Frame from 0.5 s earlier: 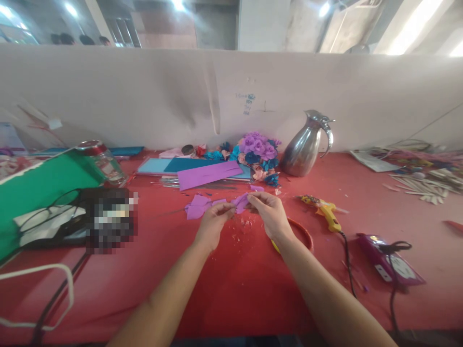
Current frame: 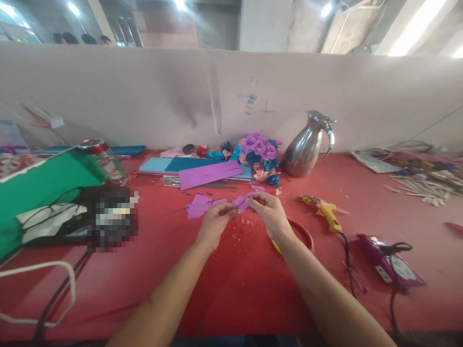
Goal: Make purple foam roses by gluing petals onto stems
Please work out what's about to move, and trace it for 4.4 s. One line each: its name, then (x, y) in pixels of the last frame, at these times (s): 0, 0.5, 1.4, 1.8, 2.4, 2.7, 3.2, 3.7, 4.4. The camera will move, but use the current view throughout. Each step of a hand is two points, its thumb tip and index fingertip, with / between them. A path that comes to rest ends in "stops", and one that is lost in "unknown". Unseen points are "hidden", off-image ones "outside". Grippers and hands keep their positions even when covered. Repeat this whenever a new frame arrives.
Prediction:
small purple foam petal: (242, 202) (240, 206) (233, 197) (232, 196) (230, 198) stops
left hand: (239, 211)/(238, 209) (241, 211)/(239, 214) (231, 201)/(231, 206) (233, 204)/(231, 204) (233, 206)/(231, 209) (235, 206)/(233, 208) (234, 206)/(233, 208) stops
right hand: (247, 199)/(245, 200) (245, 202)/(246, 204) (233, 217)/(232, 217) (236, 216)/(231, 216) (235, 218)/(230, 220) (235, 217)/(230, 219) (233, 218)/(229, 219) (235, 215)/(230, 216) (231, 219)/(228, 220)

